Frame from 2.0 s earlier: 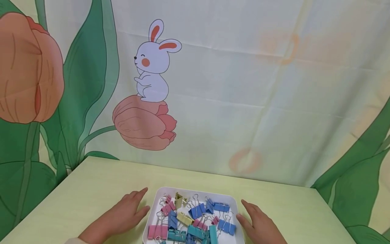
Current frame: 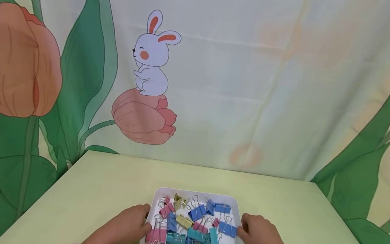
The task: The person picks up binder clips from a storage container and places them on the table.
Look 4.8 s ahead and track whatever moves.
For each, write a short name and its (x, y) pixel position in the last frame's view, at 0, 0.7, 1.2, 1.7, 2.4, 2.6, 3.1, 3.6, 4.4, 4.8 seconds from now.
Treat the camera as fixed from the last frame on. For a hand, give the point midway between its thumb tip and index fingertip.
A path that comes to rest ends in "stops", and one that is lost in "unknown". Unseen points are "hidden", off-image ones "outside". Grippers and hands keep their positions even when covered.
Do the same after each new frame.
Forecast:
teal binder clip: (213, 237) (213, 237) (213, 237) (213, 237) (213, 237) (213, 237) (213, 237) (216, 240) (218, 240) (226, 234)
right hand: (232, 219) (232, 223) (230, 220) (227, 206) (212, 218) (211, 220) (209, 224) (209, 227) (211, 224) (218, 217)

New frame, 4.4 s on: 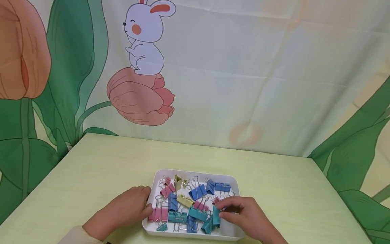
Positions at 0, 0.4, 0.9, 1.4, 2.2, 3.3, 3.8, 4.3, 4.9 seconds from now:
teal binder clip: (216, 216) (223, 208) (227, 205) (247, 194) (253, 196) (248, 208) stops
right hand: (211, 200) (218, 194) (223, 190) (240, 180) (244, 181) (236, 188) stops

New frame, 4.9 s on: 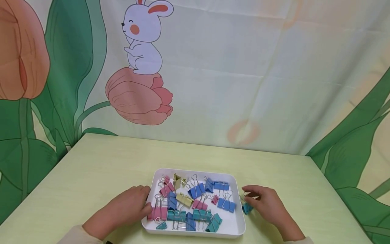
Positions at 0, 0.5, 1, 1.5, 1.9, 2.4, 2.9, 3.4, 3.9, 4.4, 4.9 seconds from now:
right hand: (234, 185) (236, 181) (231, 181) (223, 186) (215, 191) (208, 197) (202, 202) (199, 206) (202, 206) (204, 203) (205, 200)

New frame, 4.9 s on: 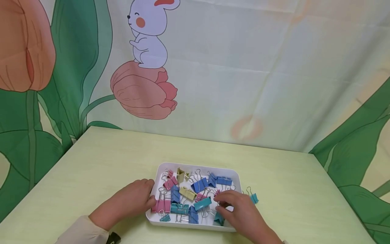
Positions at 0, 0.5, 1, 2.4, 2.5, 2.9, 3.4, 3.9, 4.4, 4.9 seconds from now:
teal binder clip: (219, 217) (220, 214) (222, 206) (251, 186) (253, 186) (259, 186) (261, 188) (262, 191) (260, 196) (261, 200)
right hand: (208, 195) (210, 192) (214, 188) (244, 171) (246, 170) (251, 171) (253, 172) (253, 175) (250, 178) (247, 180)

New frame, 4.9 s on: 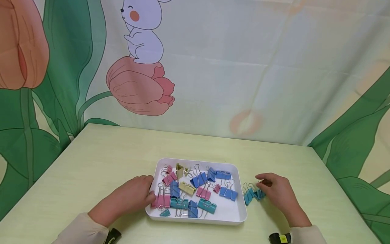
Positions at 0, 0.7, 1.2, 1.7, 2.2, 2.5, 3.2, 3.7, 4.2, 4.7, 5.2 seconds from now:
right hand: (246, 174) (245, 174) (245, 170) (238, 170) (229, 174) (226, 174) (221, 175) stops

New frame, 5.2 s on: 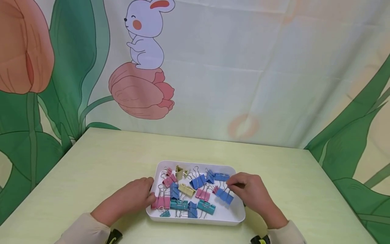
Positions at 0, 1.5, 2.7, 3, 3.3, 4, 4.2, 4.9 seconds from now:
blue binder clip: (224, 196) (246, 180) (259, 193) (260, 198) (261, 204) (257, 210) stops
right hand: (221, 179) (243, 164) (250, 174) (250, 178) (251, 183) (249, 188) stops

